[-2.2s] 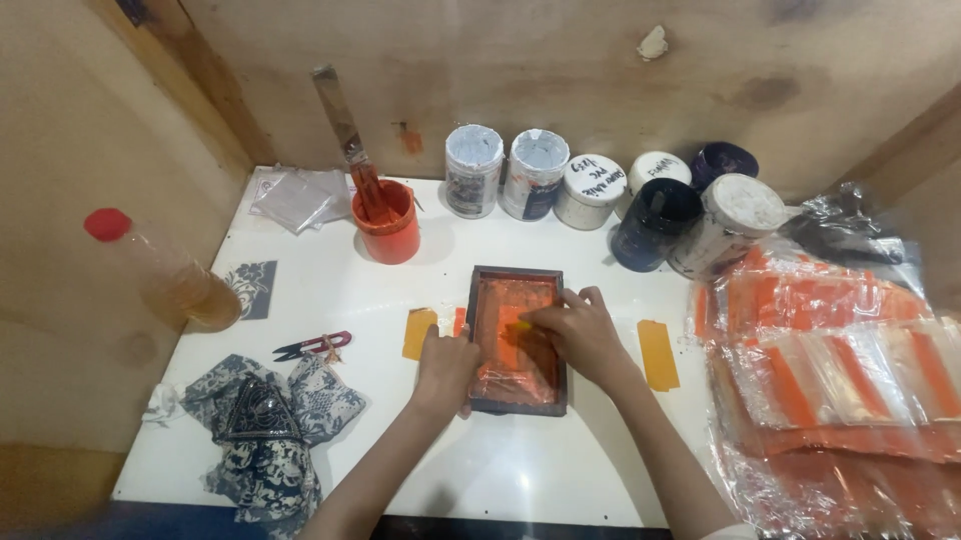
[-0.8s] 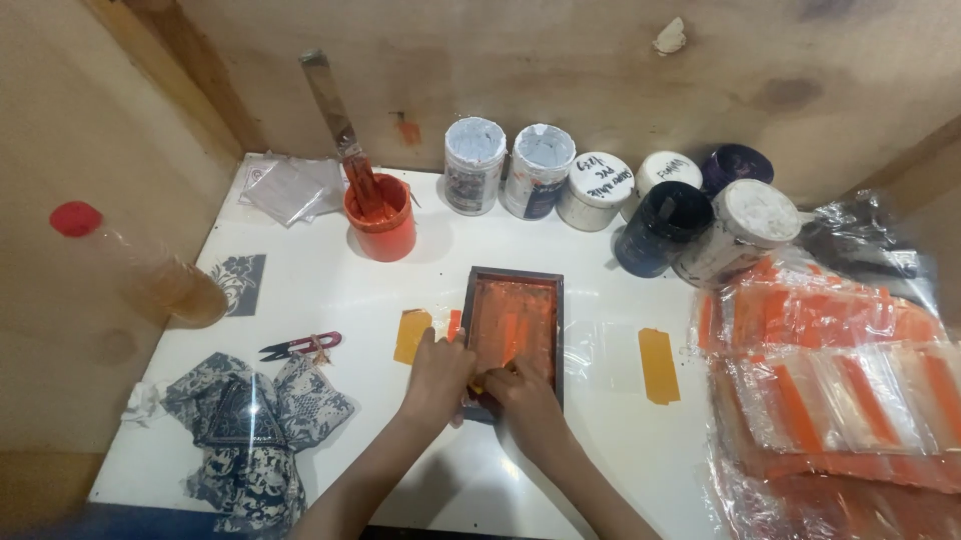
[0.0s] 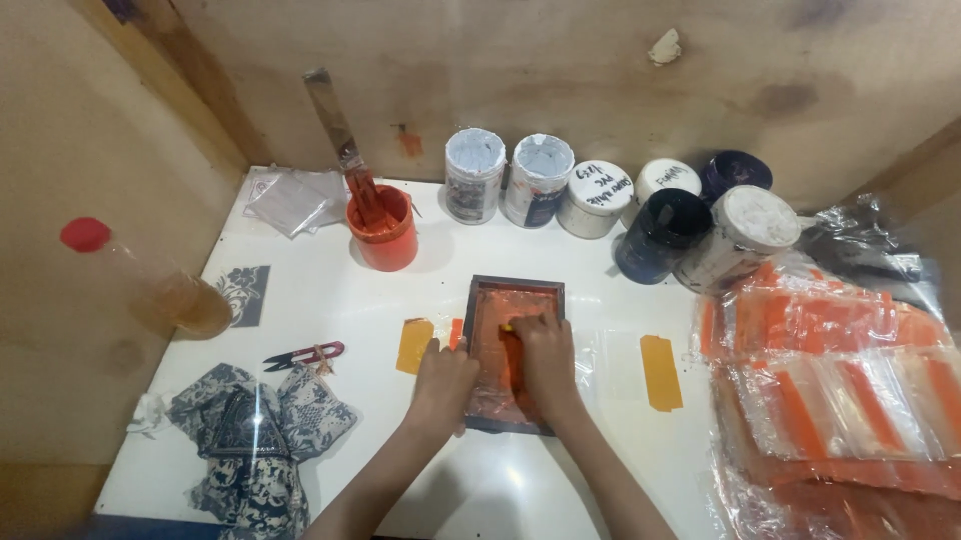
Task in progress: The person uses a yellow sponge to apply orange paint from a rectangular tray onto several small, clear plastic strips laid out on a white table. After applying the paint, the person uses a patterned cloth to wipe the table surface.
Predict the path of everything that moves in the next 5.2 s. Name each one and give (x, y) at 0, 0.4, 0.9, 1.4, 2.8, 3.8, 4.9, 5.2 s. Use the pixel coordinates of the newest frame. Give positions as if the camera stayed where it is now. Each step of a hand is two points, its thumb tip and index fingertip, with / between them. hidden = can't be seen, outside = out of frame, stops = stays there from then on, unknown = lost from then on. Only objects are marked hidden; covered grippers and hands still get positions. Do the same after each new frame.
dark rectangular screen frame with orange paint: (514, 354) (514, 353) (510, 354) (511, 354) (511, 362) (511, 354) (519, 350) (548, 356)
small yellow sponge: (509, 326) (496, 397) (511, 335) (509, 348) (509, 419) (518, 418) (536, 424) (554, 428)
left hand: (456, 429)/(456, 394) (458, 433)/(453, 394) (453, 420)/(459, 390) (451, 420)/(460, 388) (422, 337)/(422, 335) (432, 325)/(421, 326) stops
right hand: (515, 340)/(507, 331) (518, 410)/(500, 400) (512, 368)/(507, 340) (522, 356)/(511, 347) (474, 445)/(482, 418) (459, 429)/(473, 414) (477, 422)/(490, 410) (519, 437)/(532, 417)

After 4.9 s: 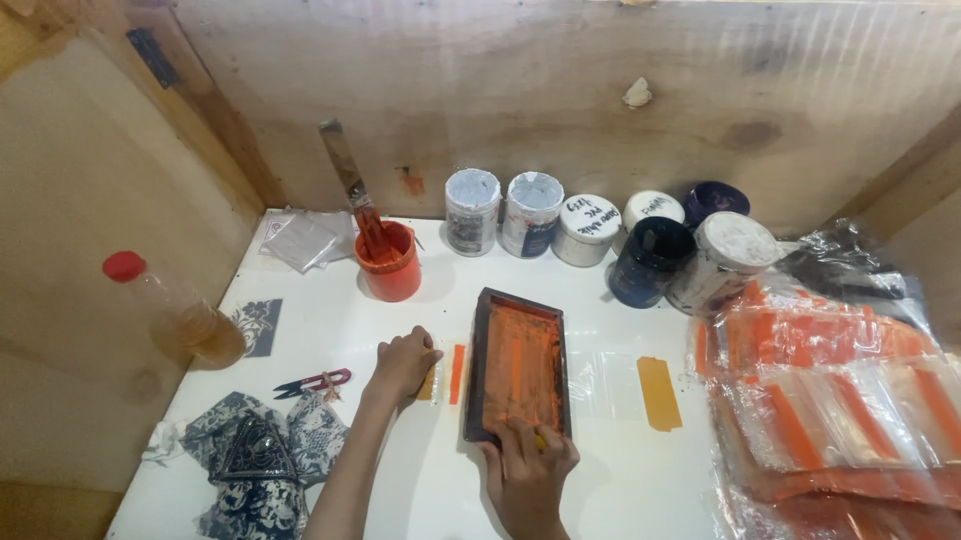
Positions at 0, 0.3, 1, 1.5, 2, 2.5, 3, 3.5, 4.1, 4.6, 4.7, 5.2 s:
dark rectangular screen frame with orange paint: (520, 368) (548, 373) (584, 391) (575, 393) (572, 387) (572, 381) stops
small yellow sponge: (538, 440) (556, 445) (596, 455) (583, 455) (578, 446) (576, 440) (574, 441) (573, 440) (573, 438) (587, 443) (569, 442) (567, 434)
left hand: (437, 349)/(427, 350) (435, 350)/(426, 352) (437, 349)/(428, 351) (437, 349)/(429, 351) (437, 348)/(428, 350) (436, 349)/(427, 352) (435, 350)/(427, 352) (436, 350)/(427, 353) (436, 349)/(427, 353) (436, 341)/(428, 354) (435, 334)/(425, 352) (521, 455)/(524, 348)
right hand: (480, 439)/(493, 427) (522, 454)/(534, 433) (543, 471)/(559, 455) (535, 473)/(544, 450) (532, 463)/(541, 442) (531, 458)/(539, 435) (532, 456)/(537, 435) (528, 457)/(536, 436) (527, 452)/(535, 437) (528, 463)/(544, 430) (551, 463)/(568, 427) (581, 449)/(573, 431)

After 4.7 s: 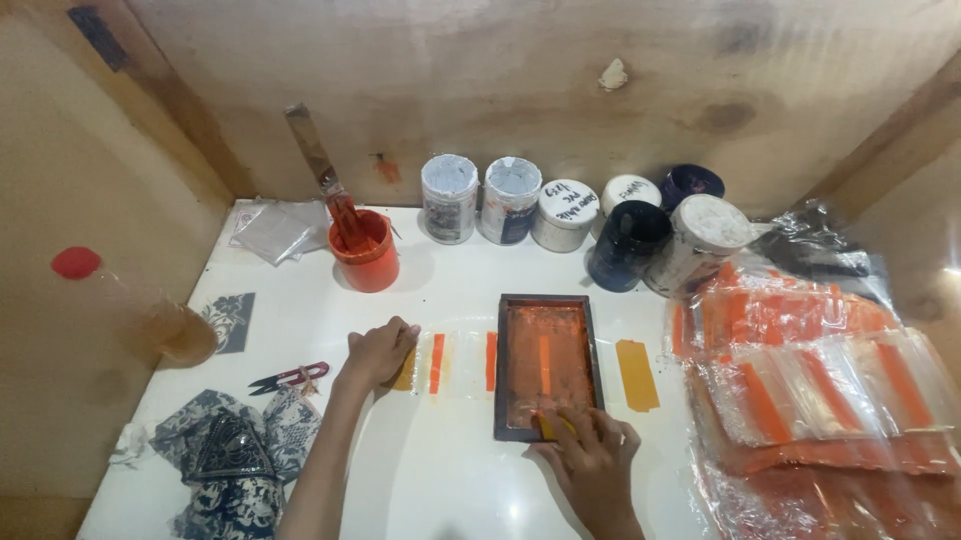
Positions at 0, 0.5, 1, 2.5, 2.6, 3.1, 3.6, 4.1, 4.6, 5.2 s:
small yellow sponge: (550, 428) (548, 419) (545, 334) (528, 404) (535, 411) (568, 415) (540, 371) (540, 320) (538, 378) (549, 404)
left hand: (414, 325)/(404, 343) (502, 442)/(504, 336) (501, 412)/(507, 353) (502, 444)/(498, 379) (501, 440)/(509, 350) (501, 447)/(498, 388) (492, 426)/(507, 376) (490, 432)/(507, 382) (486, 422)/(507, 372) (481, 423)/(504, 384)
right hand: (532, 449)/(548, 413) (562, 433)/(553, 417) (560, 347)/(556, 342) (534, 414)/(526, 399) (545, 417)/(530, 398) (584, 411)/(562, 404) (550, 384)/(543, 373) (557, 325)/(546, 319) (557, 396)/(543, 374) (555, 417)/(553, 403)

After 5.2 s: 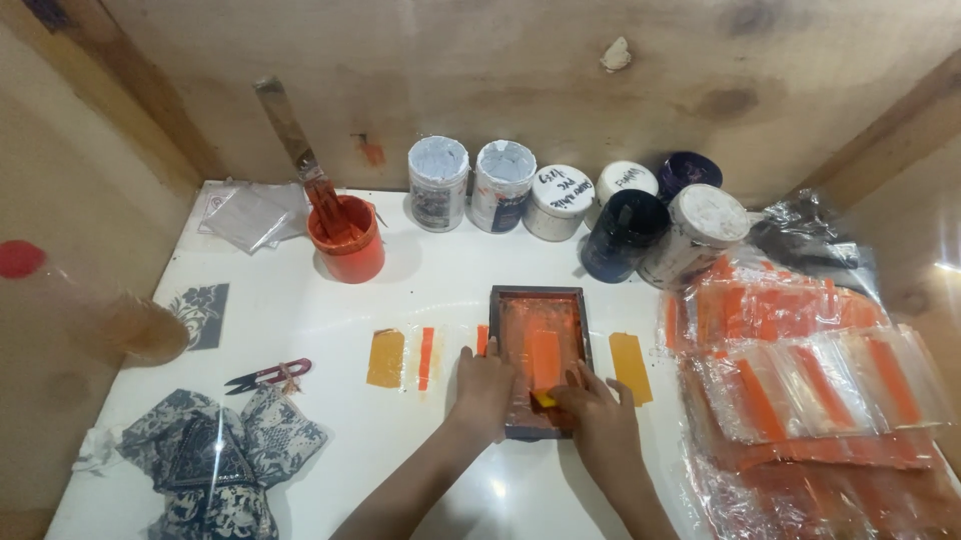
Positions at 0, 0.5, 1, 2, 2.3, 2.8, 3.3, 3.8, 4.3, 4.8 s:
small yellow sponge: (547, 399) (544, 313) (551, 367) (549, 380) (549, 329) (534, 389) (538, 320) (525, 381) (546, 412) (570, 414)
left hand: (480, 423)/(502, 381) (482, 422)/(503, 379) (493, 412)/(503, 381) (494, 411)/(497, 392) (491, 421)/(502, 388) (489, 424)/(500, 382) (493, 414)/(505, 379) (486, 407)/(500, 377) stops
right hand: (553, 412)/(551, 398) (562, 322)/(547, 316) (559, 389)/(559, 364) (549, 415)/(550, 394) (559, 342)/(563, 333) (536, 400)/(532, 396) (553, 325)/(538, 320) (543, 387)/(520, 385) (550, 412)/(541, 400) (594, 409)/(568, 410)

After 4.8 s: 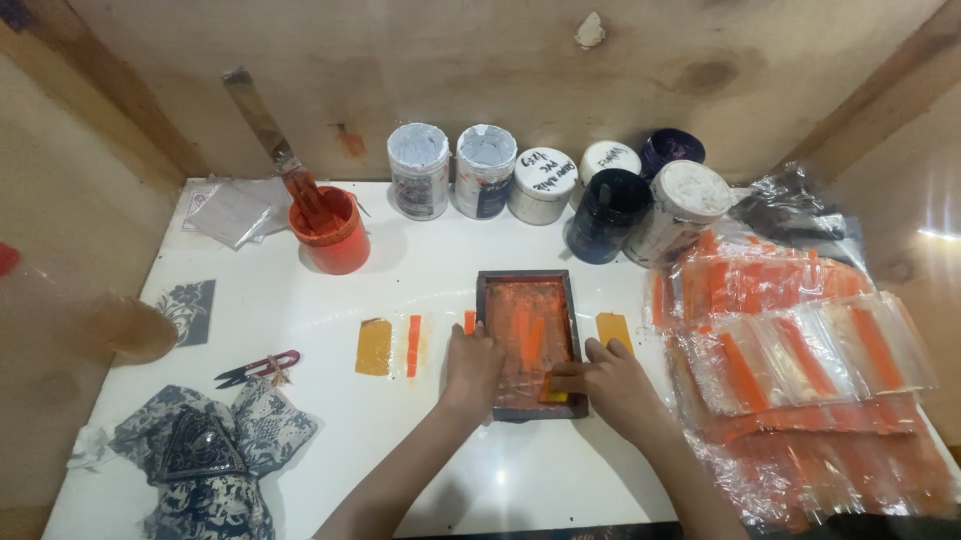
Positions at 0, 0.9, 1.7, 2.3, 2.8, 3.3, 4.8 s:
small yellow sponge: (556, 395) (521, 340) (528, 305) (523, 377) (518, 315) stops
left hand: (469, 396)/(484, 367) (470, 398)/(484, 371) (482, 393)/(484, 370) (482, 399)/(481, 376) (486, 404)/(494, 429) (463, 413)/(483, 415) (472, 411)/(479, 407)
right hand: (579, 389)/(554, 390) (528, 354)/(518, 341) (535, 315)/(532, 306) (547, 398)/(529, 378) (530, 317)/(519, 307) (539, 320)/(534, 306) (537, 320)/(531, 306)

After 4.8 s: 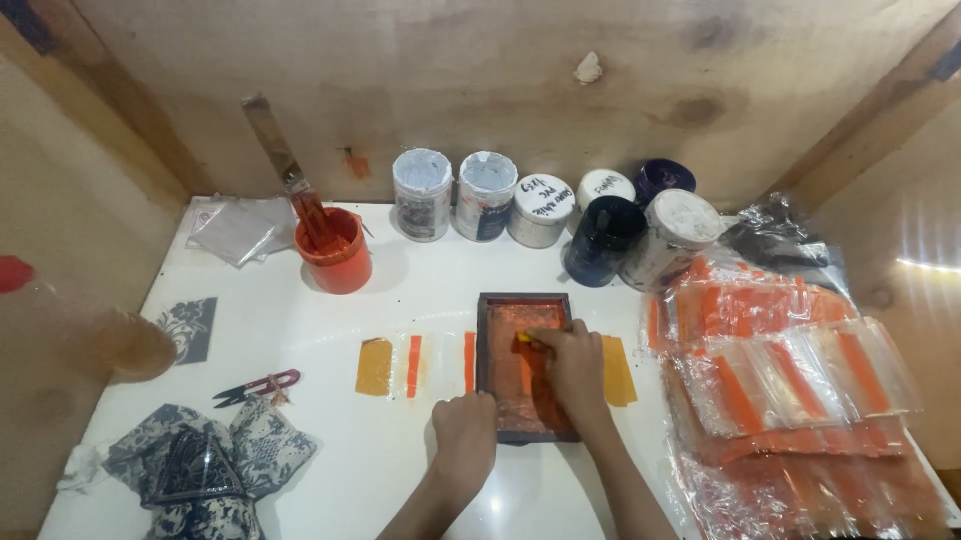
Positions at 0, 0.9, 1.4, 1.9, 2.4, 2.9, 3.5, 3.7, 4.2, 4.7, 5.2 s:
small yellow sponge: (526, 337) (533, 336) (531, 384) (521, 337) (525, 363) (516, 326) (524, 407) (535, 382) (524, 393) (529, 337) (527, 406)
right hand: (541, 344)/(535, 330) (540, 342)/(533, 331) (538, 411)/(535, 379) (542, 342)/(531, 330) (545, 370)/(533, 355) (527, 334)/(517, 325) (532, 416)/(527, 405) (556, 392)/(542, 371) (532, 408)/(527, 387) (542, 348)/(533, 335) (550, 430)/(534, 404)

